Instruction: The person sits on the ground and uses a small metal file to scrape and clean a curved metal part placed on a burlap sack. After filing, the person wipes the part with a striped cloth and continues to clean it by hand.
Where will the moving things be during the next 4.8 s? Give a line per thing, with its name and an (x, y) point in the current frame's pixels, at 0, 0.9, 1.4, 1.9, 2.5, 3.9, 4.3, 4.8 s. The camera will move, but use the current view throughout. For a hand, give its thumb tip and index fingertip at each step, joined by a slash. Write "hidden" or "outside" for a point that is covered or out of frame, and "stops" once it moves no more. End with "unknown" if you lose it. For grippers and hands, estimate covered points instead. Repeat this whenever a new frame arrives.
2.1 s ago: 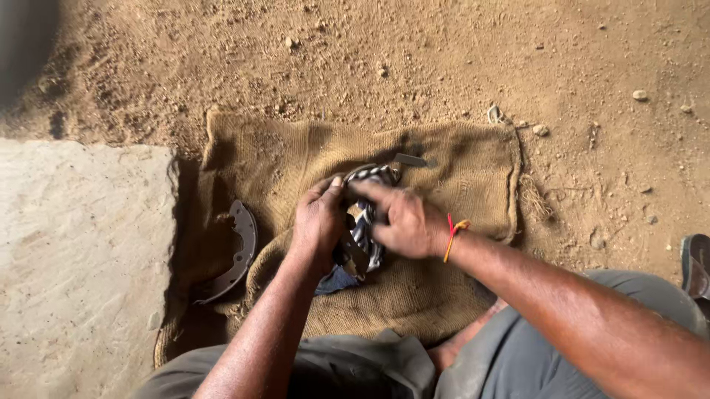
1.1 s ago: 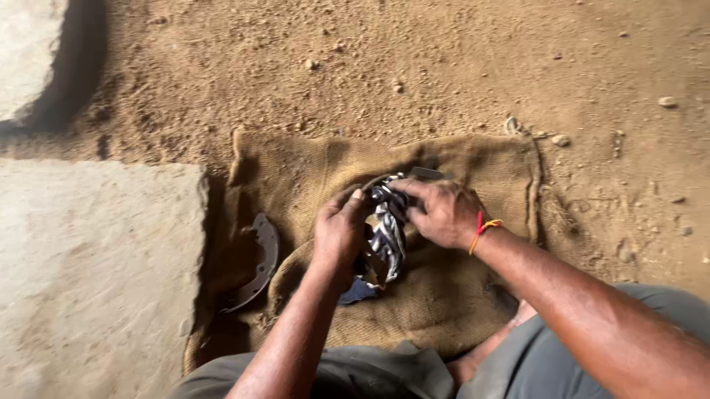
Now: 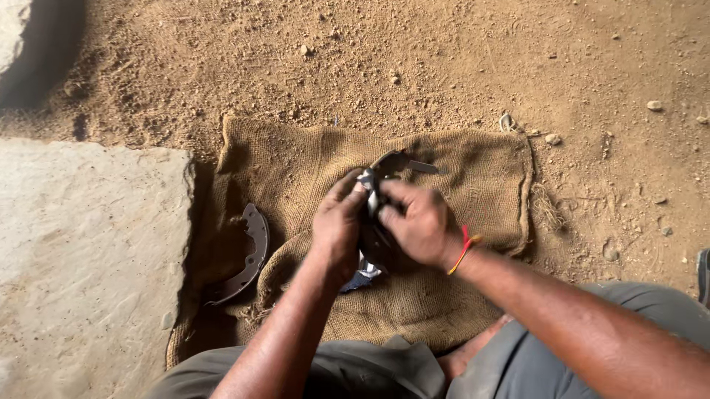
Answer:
rusty curved metal brake shoe: (366, 199) (339, 183) (391, 233) (363, 212) (334, 199) (356, 194) (359, 195) (367, 208)
navy and white striped cloth: (371, 227) (378, 227) (407, 218) (381, 234) (387, 215) (387, 246) (386, 248) (397, 208)
left hand: (357, 186)/(362, 170) (321, 176)/(343, 179) (388, 210)/(402, 209) (354, 194)/(369, 199) (316, 186)/(336, 185) (344, 183)/(367, 180) (342, 181)/(357, 179) (355, 202)/(369, 211)
right hand: (381, 210)/(374, 198) (404, 185)/(392, 179) (415, 179)/(416, 169) (382, 212)/(374, 203) (416, 178)/(400, 180) (394, 216)/(377, 219) (394, 223)/(376, 225) (419, 169)/(412, 177)

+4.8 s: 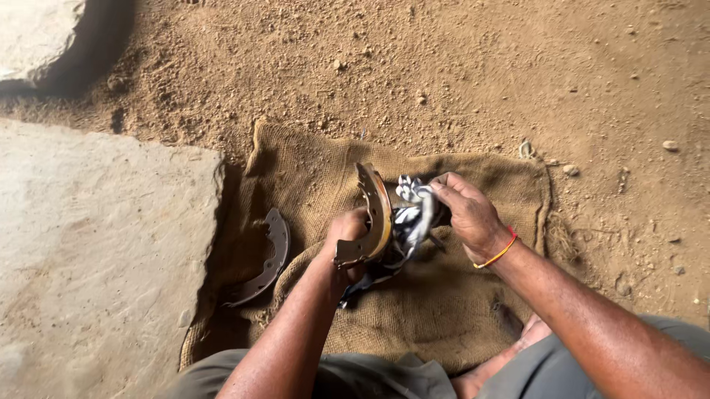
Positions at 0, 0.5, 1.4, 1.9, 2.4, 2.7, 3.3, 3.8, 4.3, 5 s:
rusty curved metal brake shoe: (378, 219) (394, 254) (364, 210) (366, 212) (349, 204) (348, 198) (340, 190) (342, 200) (372, 201) (327, 194)
navy and white striped cloth: (410, 222) (405, 213) (377, 249) (377, 259) (380, 268) (377, 262) (395, 254) (397, 229) (377, 252) (369, 274)
left hand: (367, 212)/(379, 222) (392, 239)/(402, 241) (357, 213)/(365, 218) (358, 213)/(368, 221) (335, 187)/(338, 197) (336, 184)/(334, 194) (314, 165)/(339, 173) (316, 164)/(337, 174) (357, 190)/(372, 198) (305, 168)/(318, 172)
right hand: (435, 186)/(427, 193) (414, 209)/(406, 185) (398, 255)/(379, 216) (396, 271)/(380, 255) (379, 279)/(377, 269) (366, 273)/(388, 263) (390, 238)/(400, 238) (420, 203)/(411, 184) (369, 248)/(371, 211) (396, 276)/(388, 273)

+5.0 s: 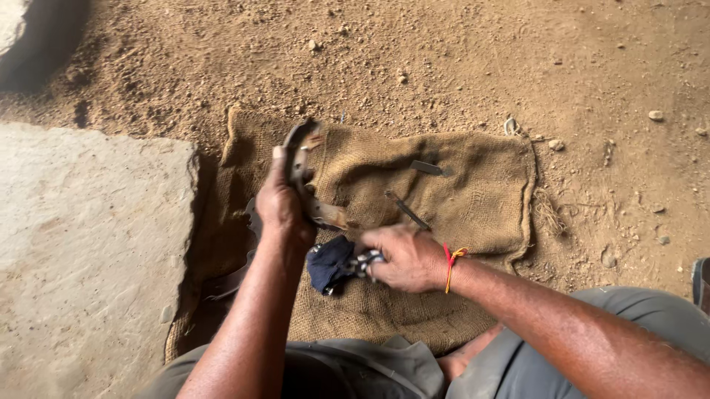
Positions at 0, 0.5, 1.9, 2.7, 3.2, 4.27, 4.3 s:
rusty curved metal brake shoe: (302, 183) (320, 183) (337, 210) stops
navy and white striped cloth: (349, 264) (372, 292) stops
small thin metal file: (407, 211) (397, 207) (354, 192) (338, 203) (337, 198) hidden hidden
left hand: (277, 157)/(291, 160) (298, 159)/(321, 163) (322, 195)/(322, 196) (324, 195)/(333, 204) (320, 194)/(327, 198) (321, 201)/(327, 207) (319, 197)/(328, 208)
right hand: (377, 264)/(369, 261) (409, 211)/(410, 205) (374, 197)/(371, 184) (362, 211)/(354, 191) (357, 197)/(348, 188) (335, 209)/(339, 206) (332, 217)/(335, 213)

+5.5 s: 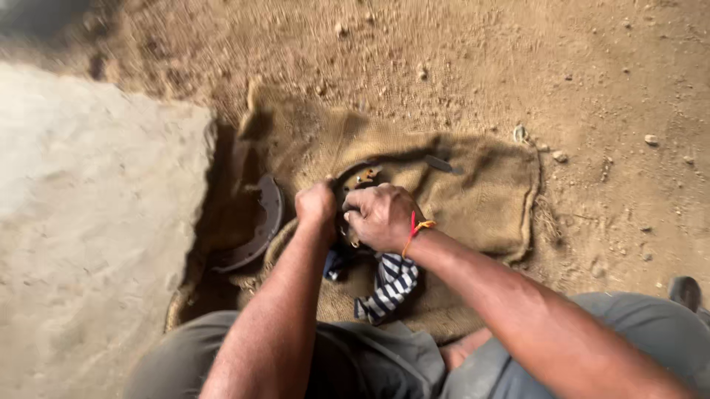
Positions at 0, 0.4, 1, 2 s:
small thin metal file: hidden hidden (366, 174) (385, 173)
right hand: (345, 213)/(352, 212) (357, 201)/(358, 202) (377, 177)/(376, 175) (390, 177)/(391, 175)

